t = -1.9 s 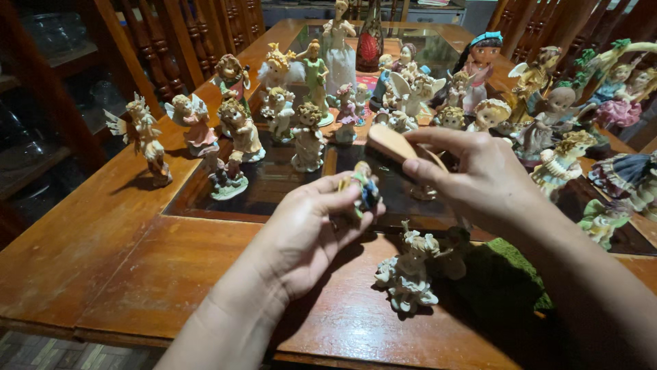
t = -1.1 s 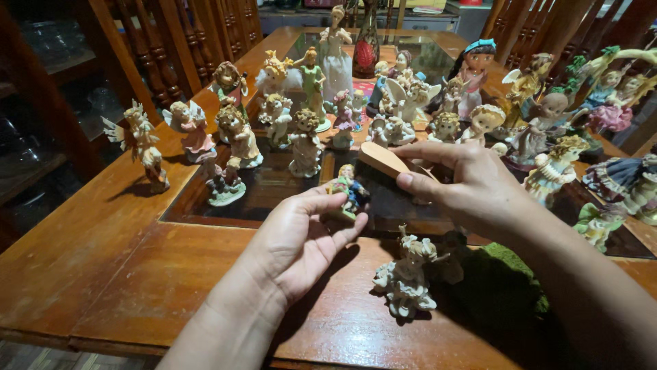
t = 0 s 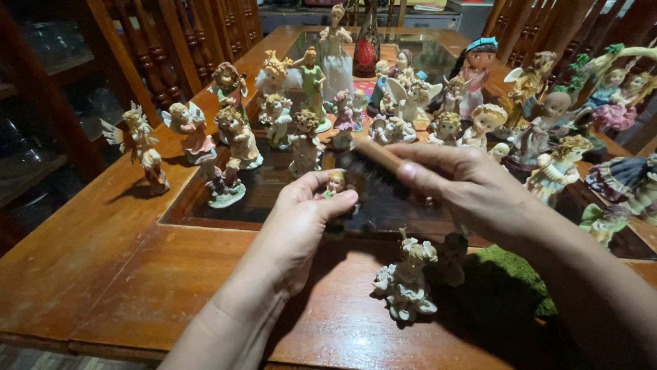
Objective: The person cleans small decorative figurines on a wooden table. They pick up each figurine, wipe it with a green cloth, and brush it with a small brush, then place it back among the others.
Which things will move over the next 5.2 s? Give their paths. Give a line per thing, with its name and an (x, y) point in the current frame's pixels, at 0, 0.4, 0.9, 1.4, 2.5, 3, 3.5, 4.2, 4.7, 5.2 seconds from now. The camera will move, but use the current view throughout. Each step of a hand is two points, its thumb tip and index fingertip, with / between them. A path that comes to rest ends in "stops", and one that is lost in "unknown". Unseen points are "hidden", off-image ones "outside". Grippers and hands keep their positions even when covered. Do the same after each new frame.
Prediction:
small figurine of two children on a green base: (336, 193) (340, 195) (336, 197) (335, 199) (326, 186) (321, 179) (326, 183) (332, 186) (335, 190) (338, 187)
small wooden brush: (381, 160) (385, 167) (374, 167) (372, 179) (367, 182) (376, 185) (367, 190) (369, 185) (368, 186) (375, 171)
left hand: (353, 195)/(355, 179) (352, 195)/(356, 179) (351, 199)/(351, 181) (348, 205)/(357, 183) (315, 168)/(330, 161) (312, 173)/(308, 150) (323, 178)/(315, 154) (326, 179)/(334, 168) (329, 186)/(336, 179) (323, 181)/(339, 178)
right hand: (396, 171)/(380, 151) (402, 177)/(393, 160) (391, 188)/(378, 154) (387, 195)/(379, 164) (381, 199)/(369, 166) (391, 202)/(379, 174) (387, 207)/(372, 174) (392, 204)/(377, 173) (391, 202)/(379, 170) (395, 191)/(380, 162)

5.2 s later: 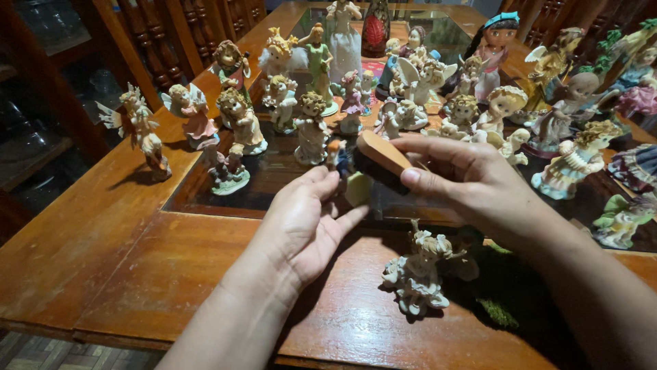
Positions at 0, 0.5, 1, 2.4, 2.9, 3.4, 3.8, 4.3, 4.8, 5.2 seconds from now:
small figurine of two children on a green base: (347, 173) (352, 188) (345, 188) (360, 193) (356, 189) (346, 190) (344, 190) (337, 184) (342, 185) (337, 180)
small wooden brush: (387, 156) (389, 159) (382, 178) (402, 149) (391, 149) (393, 156) (392, 148) (382, 166) (385, 156) (379, 176)
left hand: (331, 167)/(347, 163) (331, 160)/(360, 155) (329, 160)/(354, 155) (360, 175)/(372, 172) (373, 196)/(380, 175) (339, 158)/(352, 165) (335, 157)/(348, 165) (329, 170)/(339, 158) (332, 167)/(343, 157) (328, 165)/(348, 152)
right hand: (409, 178)/(392, 146) (410, 185)/(399, 153) (402, 196)/(386, 163) (415, 171)/(407, 143) (405, 169)/(398, 139) (415, 165)/(392, 141) (411, 169)/(392, 144) (403, 183)/(388, 148) (405, 183)/(391, 155) (405, 192)/(386, 162)

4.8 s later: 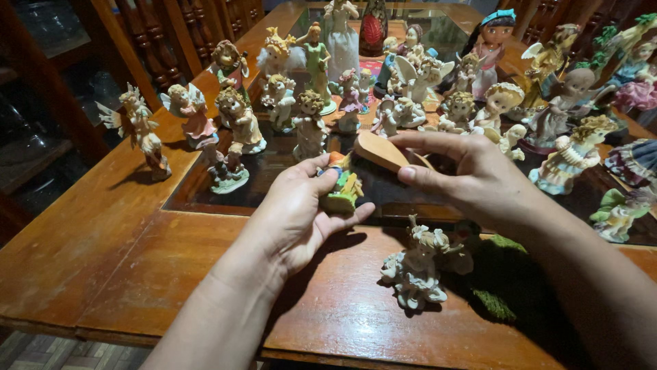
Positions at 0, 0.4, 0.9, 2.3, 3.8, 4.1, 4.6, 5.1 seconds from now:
small figurine of two children on a green base: (341, 184) (336, 179) (334, 177) (349, 188) (349, 186) (356, 192) (347, 186) (353, 175)
small wooden brush: (384, 155) (377, 175) (377, 165) (382, 167) (388, 166) (377, 164) (382, 158) (399, 158)
left hand: (331, 167)/(342, 157) (327, 165)/(347, 152) (324, 162)/(337, 149) (370, 199)/(368, 154) (358, 207)/(355, 161) (366, 204)/(367, 158) (358, 200)/(349, 155) (340, 173)/(334, 156)
right hand: (404, 182)/(389, 154) (403, 191)/(384, 161) (404, 185)/(384, 159) (401, 184)/(385, 155) (402, 184)/(390, 156) (400, 177)/(387, 152) (395, 178)/(381, 146) (413, 173)/(405, 155)

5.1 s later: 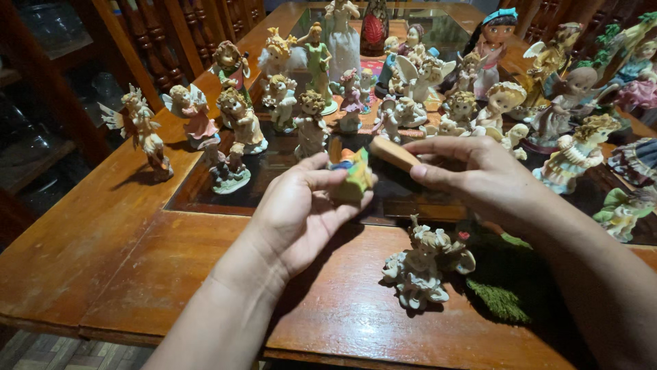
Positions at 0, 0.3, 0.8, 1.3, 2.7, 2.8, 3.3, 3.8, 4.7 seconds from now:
small figurine of two children on a green base: (351, 175) (353, 180) (351, 182) (342, 177) (339, 177) (341, 177) (336, 176) (339, 182) (347, 197)
small wooden brush: (397, 157) (389, 150) (387, 150) (381, 172) (382, 159) (385, 156) (386, 162) (383, 160) (374, 164)
left hand: (338, 173)/(333, 155) (352, 163)/(365, 171) (340, 163)/(363, 155) (329, 163)/(354, 156) (327, 156)/(343, 157) (330, 155)/(345, 157) (323, 156)/(346, 156) (323, 160)/(342, 160) (344, 166)/(358, 168)
right hand: (411, 172)/(404, 154) (410, 166)/(396, 149) (402, 173)/(391, 144) (399, 189)/(383, 157) (404, 177)/(391, 145) (403, 180)/(395, 147) (403, 183)/(393, 155) (397, 180)/(388, 150) (393, 180)/(387, 148)

